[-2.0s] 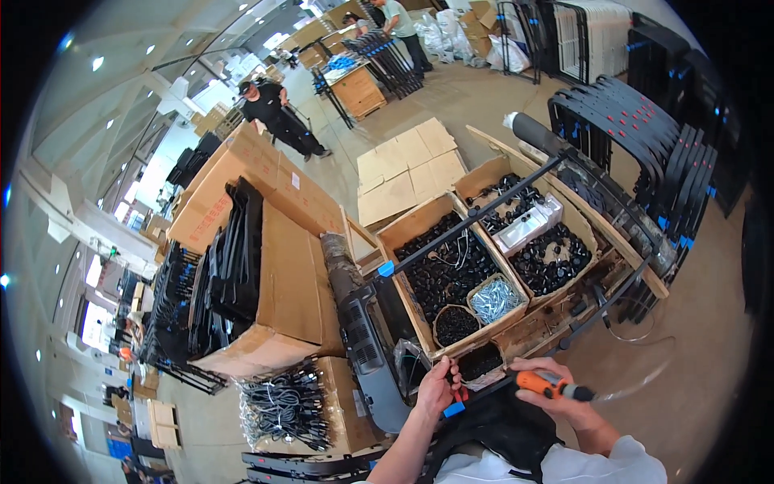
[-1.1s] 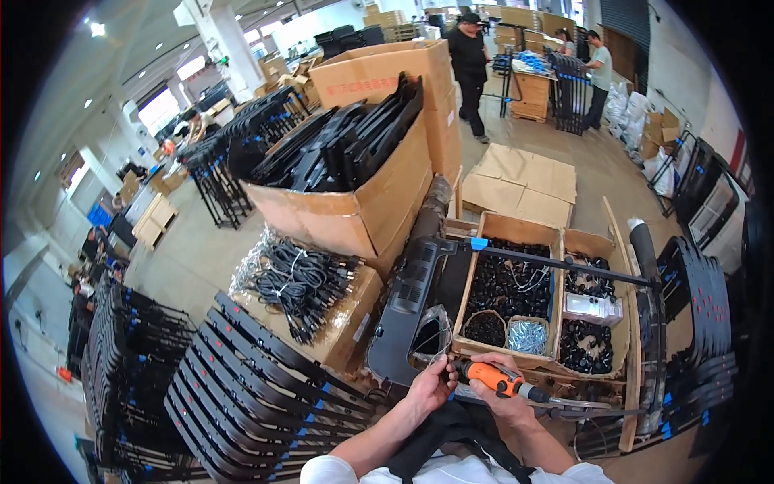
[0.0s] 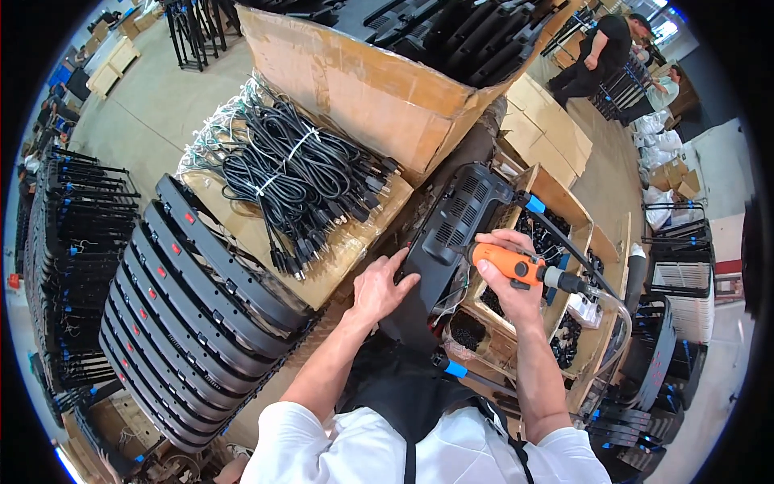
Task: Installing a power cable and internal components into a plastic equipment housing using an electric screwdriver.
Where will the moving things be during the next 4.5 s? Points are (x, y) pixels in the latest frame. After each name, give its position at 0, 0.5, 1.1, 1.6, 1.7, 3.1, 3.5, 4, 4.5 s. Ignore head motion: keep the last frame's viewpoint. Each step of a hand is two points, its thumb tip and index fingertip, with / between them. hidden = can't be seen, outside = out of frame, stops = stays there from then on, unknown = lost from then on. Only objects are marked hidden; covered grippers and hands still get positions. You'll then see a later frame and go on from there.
orange power screwdriver: (518, 266) (482, 236) (460, 230) (487, 242) (505, 251) (508, 399) (482, 403) (476, 402) (469, 384)
left hand: (415, 278)/(404, 249) (413, 280)/(404, 253) (414, 280)/(405, 253) (406, 272)/(396, 256) (389, 266)/(392, 259) (420, 342)/(428, 352) (421, 345)/(428, 351) (423, 354)/(431, 363) (418, 360)/(425, 362)
right hand: (481, 265)/(496, 235) (450, 241)/(460, 213) (434, 237)/(436, 220) (455, 244)/(466, 214) (471, 250)/(486, 220) (481, 395)/(502, 372) (456, 398)/(476, 378) (451, 397)/(470, 380) (445, 379)/(460, 358)

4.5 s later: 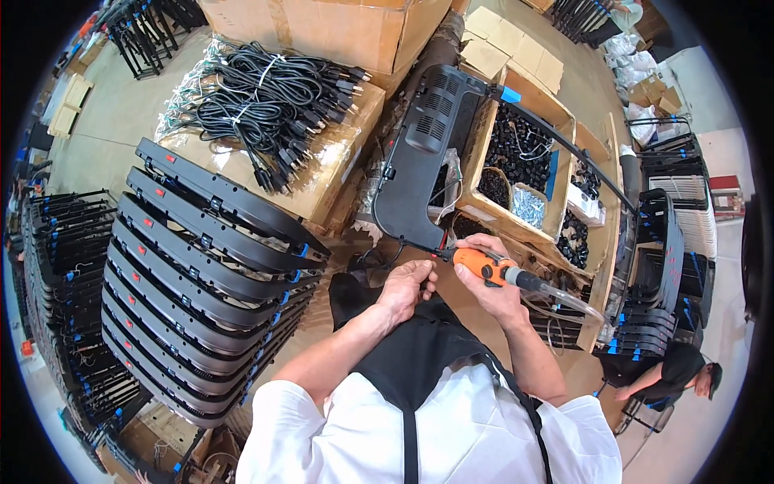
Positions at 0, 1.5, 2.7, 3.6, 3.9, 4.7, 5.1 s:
orange power screwdriver: (487, 267) (458, 253) (466, 238) (416, 185) (414, 181) (525, 156) (552, 90)
left hand: (428, 266)/(436, 267) (414, 250)/(429, 256) (391, 217)/(404, 223) (391, 215)/(403, 217) (385, 211)/(398, 217) (436, 150)/(446, 155) (487, 122)/(498, 125)
right hand: (461, 267)/(471, 241) (431, 260)/(435, 229) (432, 247)/(439, 211) (391, 195)/(393, 176) (388, 192)/(390, 167) (490, 158)/(500, 130) (527, 85)/(535, 72)

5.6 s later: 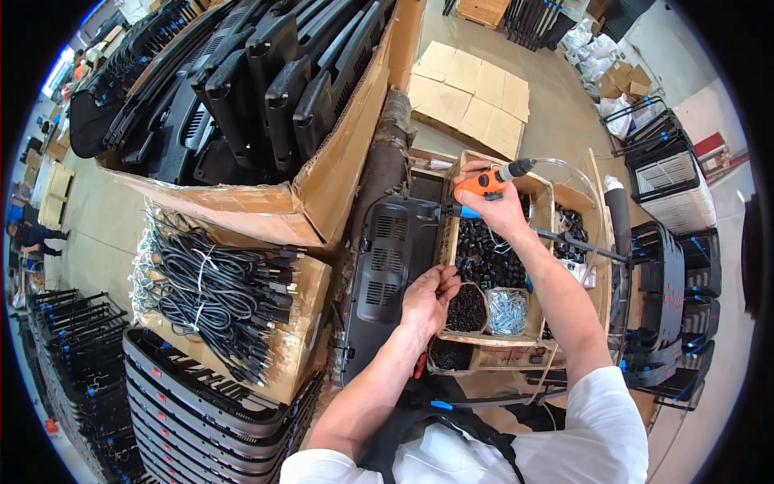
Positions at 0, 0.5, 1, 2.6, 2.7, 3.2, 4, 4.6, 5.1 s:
orange power screwdriver: (486, 183) (476, 182) (487, 192) (448, 172) (454, 172) (444, 165) (429, 164) (449, 203) (407, 191)
left hand: (433, 266)/(443, 266) (431, 233)/(442, 239) (416, 211)/(426, 211) (402, 226)/(415, 229) (399, 223)/(411, 226) (399, 225)/(410, 225) (400, 224)/(412, 225) (382, 222)/(392, 223) (393, 239)/(403, 237)
right hand: (461, 194)/(466, 173) (451, 200)/(454, 183) (457, 207)/(460, 177) (418, 188)/(420, 163) (424, 188)/(427, 160) (417, 187)/(419, 162) (411, 191)/(410, 170) (418, 224)/(416, 188) (379, 217)/(377, 185)

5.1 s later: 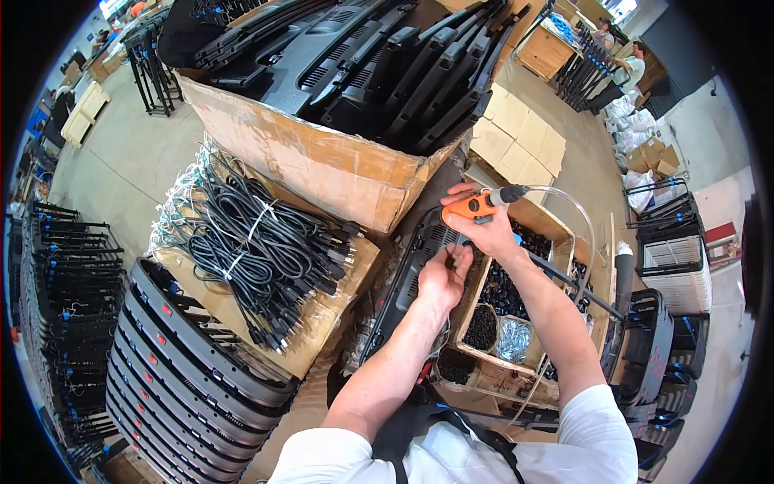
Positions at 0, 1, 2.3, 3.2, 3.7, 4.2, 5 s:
orange power screwdriver: (478, 204) (483, 206) (567, 425) (492, 429) (490, 378) stops
black plastic housing on metal frame: (408, 281) (408, 281) (392, 287) (400, 280) (395, 280) (394, 281) (399, 286)
left hand: (441, 246)/(451, 246) (435, 315)/(443, 313) (454, 395)/(430, 383) (449, 393)/(431, 386) (441, 391)/(421, 389) (445, 388)/(429, 380) (453, 390)/(438, 381)
right hand: (449, 219)/(453, 192) (448, 213)/(455, 187) (561, 401)/(560, 389) (490, 417)/(486, 417) (484, 366)/(477, 363) (448, 418)/(448, 416) (496, 393)/(496, 387)

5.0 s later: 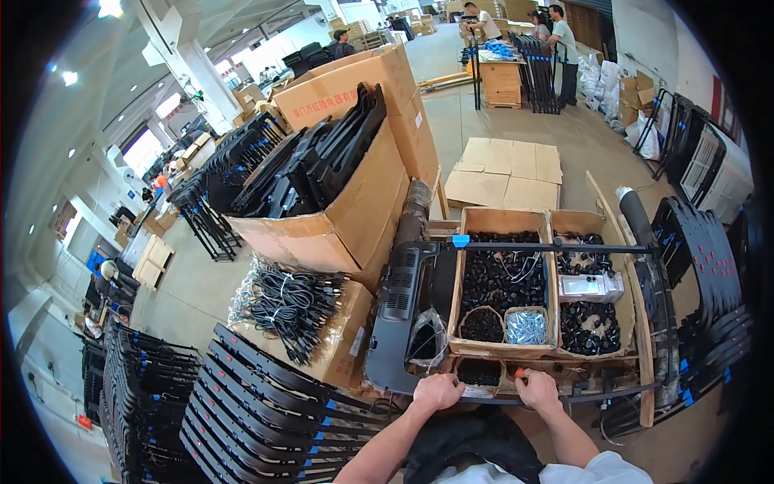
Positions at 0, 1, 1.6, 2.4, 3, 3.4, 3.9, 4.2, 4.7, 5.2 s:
black plastic housing on metal frame: (397, 315) (401, 322) (401, 318) (380, 320) (349, 345) (286, 352) (200, 429) outside outside outside
left hand: (464, 385)/(454, 384) (464, 380)/(455, 385) (465, 378)/(456, 383) (463, 388)/(456, 388) (428, 387)/(441, 385) (408, 393)/(417, 390) (310, 457)/(331, 434) (308, 464)/(335, 467) outside outside
right hand: (520, 381)/(523, 379) (500, 245)/(509, 239) (499, 250)/(511, 238) (486, 218)/(516, 218) (453, 278)/(493, 266) (463, 346)/(544, 310) unknown

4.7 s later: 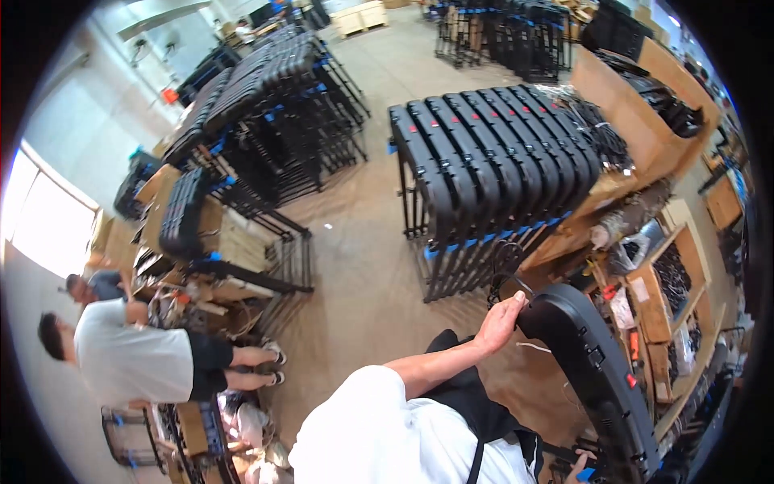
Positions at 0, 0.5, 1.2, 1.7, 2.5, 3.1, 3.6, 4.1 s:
black plastic housing on metal frame: (595, 369) (492, 345) (381, 195) (392, 174) (398, 162) (397, 171) stops
left hand: (519, 293)/(526, 313) (402, 245)/(417, 253) (363, 158)/(372, 164) (384, 143)/(393, 154) (388, 164)/(387, 162) (385, 165)/(384, 164) (364, 152)/(358, 143) (476, 167)/(486, 141)
right hand: (581, 454)/(584, 452) (520, 428)/(526, 412) (429, 339)/(432, 332) (425, 305)/(432, 298) (408, 277)/(418, 290) (404, 278)/(416, 279) (424, 307)/(443, 308) (450, 316)/(461, 315)

